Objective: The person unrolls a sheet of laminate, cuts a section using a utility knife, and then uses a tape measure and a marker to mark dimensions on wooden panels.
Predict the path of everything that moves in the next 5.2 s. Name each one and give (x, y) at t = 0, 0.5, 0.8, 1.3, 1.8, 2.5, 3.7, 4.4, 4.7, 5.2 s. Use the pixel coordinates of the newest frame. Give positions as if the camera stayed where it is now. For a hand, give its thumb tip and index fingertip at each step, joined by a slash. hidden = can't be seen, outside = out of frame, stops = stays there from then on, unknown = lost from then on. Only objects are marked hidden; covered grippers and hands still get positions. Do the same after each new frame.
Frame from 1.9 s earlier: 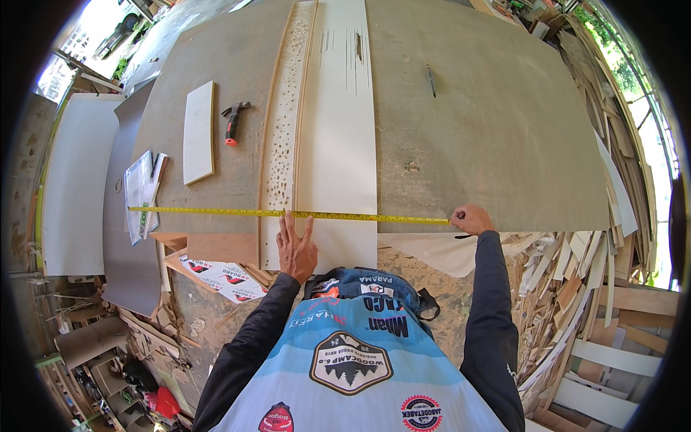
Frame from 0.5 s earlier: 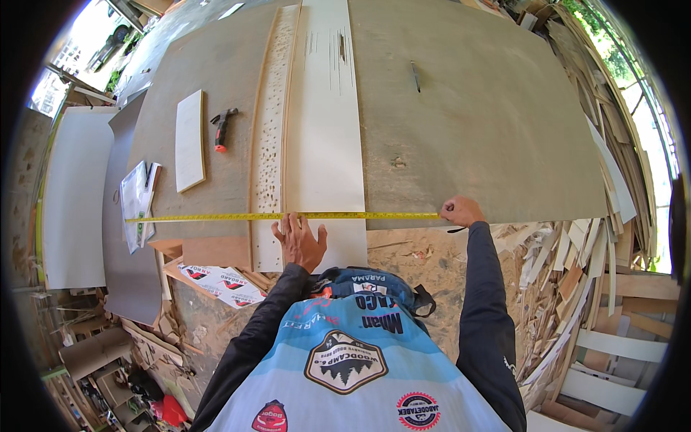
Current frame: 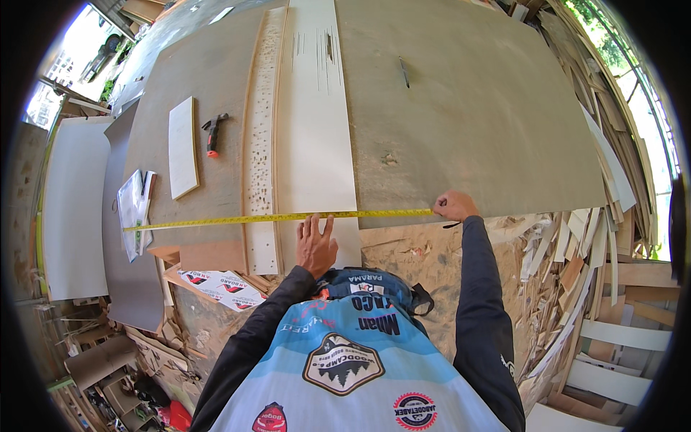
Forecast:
left hand: (333, 241)/(330, 216) (337, 241)/(331, 215) (360, 239)/(363, 214) (362, 240)/(366, 215) (376, 236)/(380, 212) (390, 237)/(402, 212) (393, 234)/(405, 210) (399, 234)/(410, 209) (400, 232)/(414, 209) (402, 229)/(417, 208)

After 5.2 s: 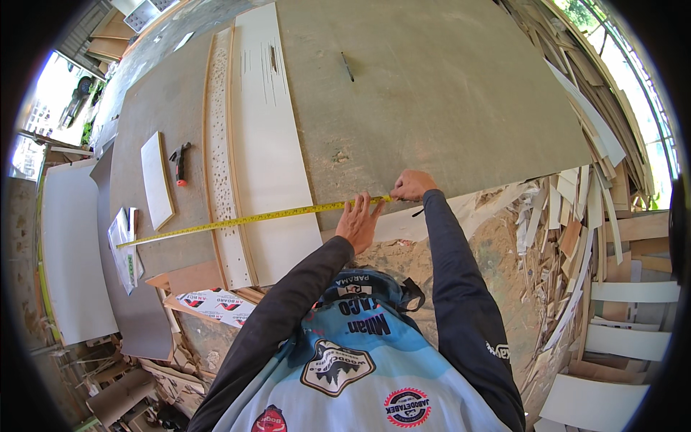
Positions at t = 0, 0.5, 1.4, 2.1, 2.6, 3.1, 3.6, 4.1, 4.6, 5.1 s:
black tape measure with yellow blade: (399, 185) (401, 185) (416, 189) (369, 204) (358, 218) (233, 286) (174, 280) (183, 228) (181, 235) (181, 235)
claw hammer with black and orange handle: (179, 164) (179, 164) (179, 164) (179, 164) (179, 164) (179, 164) (179, 164) (179, 164) (179, 164) (193, 153)
left hand: (368, 223)/(380, 199) (372, 222)/(385, 198) (313, 224)/(295, 207) (269, 285)/(263, 289) (266, 286)/(262, 286) (228, 275)/(240, 266) (181, 276)/(169, 273) (194, 234)/(181, 220) (192, 183)/(178, 180) (201, 165)/(196, 164)
right hand: (394, 195)/(400, 198) (395, 196)/(402, 197) (409, 193)/(412, 191) (361, 203)/(368, 203) (346, 201)/(350, 204) (229, 287)/(225, 264) (278, 244)/(277, 229) (331, 215)/(338, 199) (328, 214)/(340, 191) (329, 217)/(344, 194)

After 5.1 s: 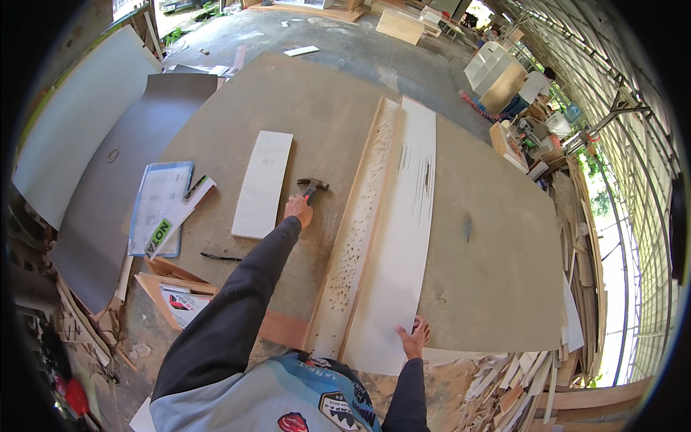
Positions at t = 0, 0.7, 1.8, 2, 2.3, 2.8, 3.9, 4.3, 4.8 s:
claw hammer with black and orange handle: (309, 191) (222, 204) (210, 226) stops
left hand: (303, 206)/(296, 198) (227, 217)/(218, 212) (317, 307)/(313, 287) (317, 307)/(313, 286) (317, 306)/(313, 286) (316, 307)/(313, 286) outside outside outside

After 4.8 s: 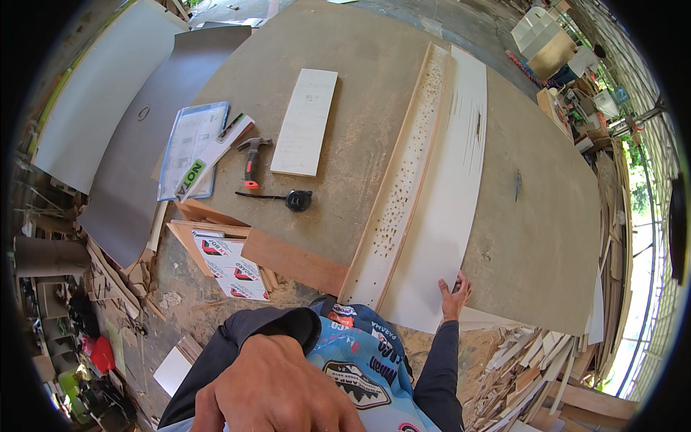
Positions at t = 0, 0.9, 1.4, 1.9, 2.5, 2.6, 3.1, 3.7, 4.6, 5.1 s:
black tape measure with yellow blade: (299, 200) (300, 199) (330, 209) (331, 211) (331, 211) (331, 211) (331, 211) (331, 211) hidden hidden
left hand: outside (308, 215)/(305, 188) (330, 225)/(315, 203) (284, 348)/(285, 343) (309, 381)/(323, 350) (309, 410)/(327, 380) (346, 406)/(345, 404) (291, 388)/(294, 385) (220, 359)/(225, 361) (139, 328)/(143, 328)
right hand: (438, 280)/(458, 273) (439, 279)/(459, 271) (443, 278)/(459, 267) (450, 271)/(453, 261) (342, 378)/(320, 368) (346, 335)/(343, 323) (347, 337)/(350, 330) (315, 323)/(320, 320) (201, 301)/(207, 298) (156, 292)/(160, 281)

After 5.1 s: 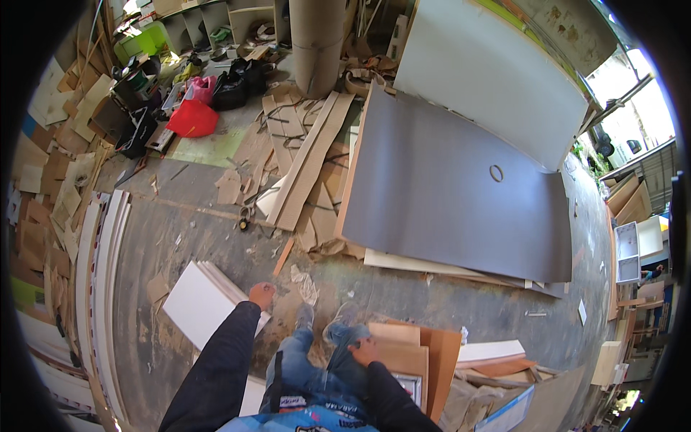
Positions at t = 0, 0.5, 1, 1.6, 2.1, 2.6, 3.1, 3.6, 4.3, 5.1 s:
large gray laminate sheet: (459, 192) (459, 192) (428, 180) (449, 177) (447, 178) (451, 178) (455, 177) (456, 178) (487, 186) (473, 189)
tan laminate sheet: hidden hidden hidden (390, 169) (384, 177) (373, 183) (369, 181) (360, 180) (373, 186) (373, 186)
cream-backed laminate sheet: hidden hidden hidden (393, 171) (386, 180) (389, 195) (396, 194) (394, 191) (410, 190) (400, 186)
left hand: (274, 289)/(273, 291) (332, 245)/(324, 245) (342, 243)/(332, 234) (412, 239)/(397, 214) (404, 240)/(394, 223) (356, 240)/(354, 233) (388, 225)/(378, 224) (352, 237)/(350, 237) (435, 247)/(432, 236) (419, 230)/(402, 222)
right hand: (347, 348)/(357, 341) (369, 340)/(379, 326) (380, 333)/(390, 320) (404, 211)/(407, 210) (389, 212)/(395, 217) (395, 209)/(401, 218) (402, 209)/(408, 218) (406, 210)/(410, 219) (452, 212)/(457, 221) (433, 215)/(438, 224)

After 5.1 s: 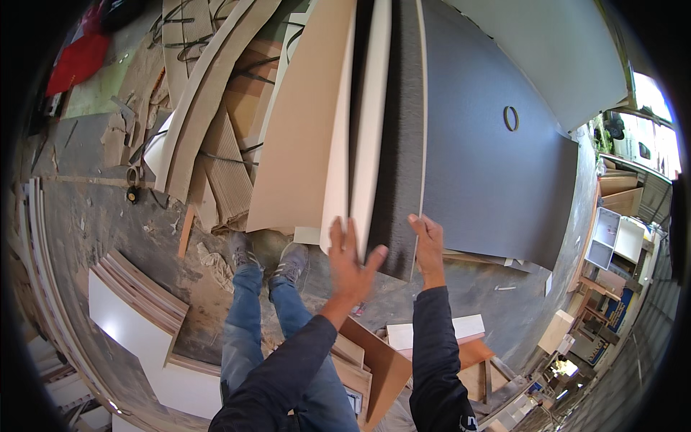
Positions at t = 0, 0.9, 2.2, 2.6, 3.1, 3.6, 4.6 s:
large gray laminate sheet: (486, 146) (507, 158) (544, 197) (529, 167) (500, 159) (419, 124) (419, 124)
cream-backed laminate sheet: (356, 140) (427, 141) (470, 160) (441, 78) hidden hidden hidden
left hand: (380, 249)/(349, 220) (239, 233)/(239, 230) (236, 281)/(236, 278) (217, 290)/(220, 288) (158, 268)/(161, 267) (218, 255)/(220, 256) (381, 280)/(373, 273)
right hand: (414, 214)/(419, 232) (453, 230)/(460, 250) (440, 285)/(427, 291) (373, 249)/(374, 250) (284, 270)/(281, 263) (346, 358)/(341, 354) (405, 374)/(402, 371)

